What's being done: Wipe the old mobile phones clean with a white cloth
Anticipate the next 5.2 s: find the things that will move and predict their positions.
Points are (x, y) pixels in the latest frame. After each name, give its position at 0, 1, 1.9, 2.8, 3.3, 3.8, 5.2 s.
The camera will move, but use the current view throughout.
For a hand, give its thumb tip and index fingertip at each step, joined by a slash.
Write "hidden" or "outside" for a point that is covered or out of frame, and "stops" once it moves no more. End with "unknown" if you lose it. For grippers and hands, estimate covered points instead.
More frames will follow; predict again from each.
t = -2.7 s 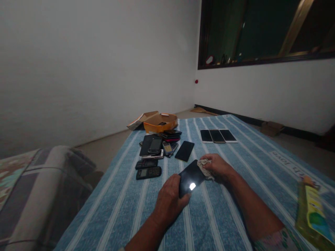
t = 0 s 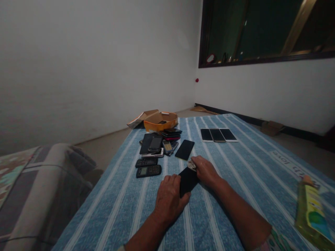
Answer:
white cloth: (192, 166) (197, 176) (196, 175) (193, 179) (189, 182) (192, 179) (196, 175)
left hand: (185, 193)/(182, 182) (185, 193)/(182, 185) (185, 192)/(182, 184) (185, 192)/(182, 184) (185, 191)/(182, 186) (185, 191)/(182, 185) (176, 203)/(179, 181)
right hand: (199, 167)/(191, 164) (204, 180)/(200, 180) (201, 179)/(197, 177) (197, 182)/(192, 182) (191, 189)/(187, 184) (196, 184)/(192, 183) (202, 179)/(197, 179)

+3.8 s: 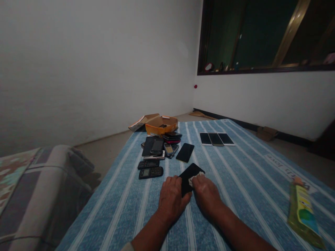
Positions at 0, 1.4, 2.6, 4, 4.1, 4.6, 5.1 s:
white cloth: (193, 180) (197, 177) (192, 173) (190, 169) (191, 168) (191, 168) (189, 172)
left hand: (186, 192)/(183, 186) (178, 203)/(181, 182) (184, 202)/(184, 184) (184, 199)/(186, 184) stops
right hand: (197, 185)/(192, 184) (202, 180)/(197, 181) (195, 175)/(192, 177) (194, 173)/(189, 173) (195, 173)/(191, 172) (195, 174)/(191, 172) (193, 176)/(189, 176)

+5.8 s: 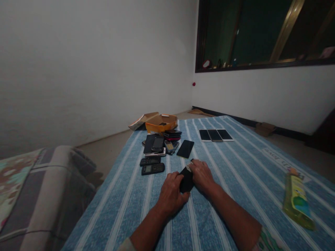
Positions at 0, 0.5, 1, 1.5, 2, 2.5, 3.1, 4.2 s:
white cloth: (189, 167) (189, 167) (190, 166) (189, 168) (187, 170) (187, 173) (188, 171) (184, 182)
right hand: (192, 170)/(188, 171) (192, 170)/(189, 171) (194, 169)/(190, 169) (193, 170)/(189, 170) (190, 173)/(186, 173) (186, 184)/(182, 181) (189, 174)/(187, 176) (184, 183)/(179, 181)

